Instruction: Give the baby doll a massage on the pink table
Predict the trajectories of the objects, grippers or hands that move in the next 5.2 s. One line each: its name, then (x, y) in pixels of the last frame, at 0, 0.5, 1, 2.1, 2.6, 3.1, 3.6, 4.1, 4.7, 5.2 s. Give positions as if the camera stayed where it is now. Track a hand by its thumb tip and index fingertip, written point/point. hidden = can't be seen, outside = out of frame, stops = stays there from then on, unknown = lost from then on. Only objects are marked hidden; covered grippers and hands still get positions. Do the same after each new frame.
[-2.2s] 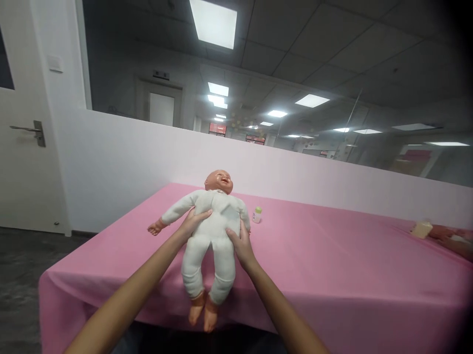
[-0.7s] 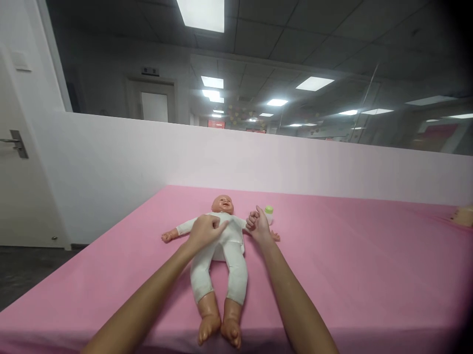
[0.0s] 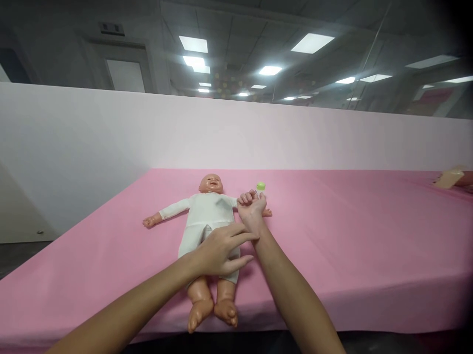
left hand: (251, 258)/(261, 242) (252, 262)/(262, 248) (262, 275)/(278, 253) (252, 247)/(267, 235) (256, 256)/(271, 237) (256, 257)/(270, 239) (251, 251)/(268, 237) (250, 248)/(270, 234) (253, 253)/(272, 239) (254, 253)/(270, 243)
right hand: (262, 191)/(255, 197) (265, 190)/(258, 197) (264, 178)/(261, 177) (276, 189)/(266, 193) (275, 190)/(266, 193) (274, 189)/(265, 193) (269, 192)/(264, 194) stops

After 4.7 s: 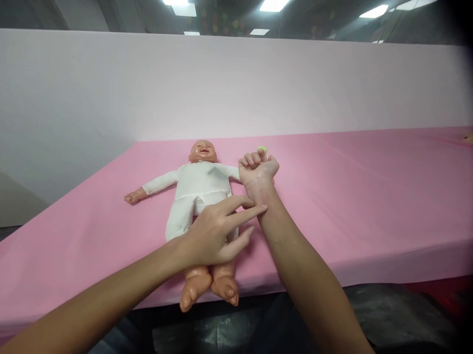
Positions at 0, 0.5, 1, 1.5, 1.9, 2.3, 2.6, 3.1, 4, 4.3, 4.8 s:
baby doll in white outfit: (200, 194) (200, 194) (200, 194) (200, 194) (200, 194) (200, 194) (200, 194) (204, 197) (206, 197) (205, 200) (209, 199)
left hand: (248, 228)/(272, 211) (249, 228)/(270, 215) (250, 228)/(273, 205) (252, 228)/(265, 219) (250, 225)/(266, 212) (252, 226)/(264, 211) (250, 225)/(260, 218) (200, 179)/(203, 167) (198, 180)/(199, 186) (193, 174)/(193, 185) (192, 150)/(197, 144)
right hand: (267, 152)/(263, 155) (268, 152)/(263, 154) (268, 153)/(263, 155) (266, 152)/(260, 156) (262, 153)/(257, 156) (262, 154)/(256, 156) (262, 153)/(258, 157) (232, 154)/(230, 161) (211, 178)/(211, 178) (213, 172)/(212, 174) (207, 150)/(205, 144)

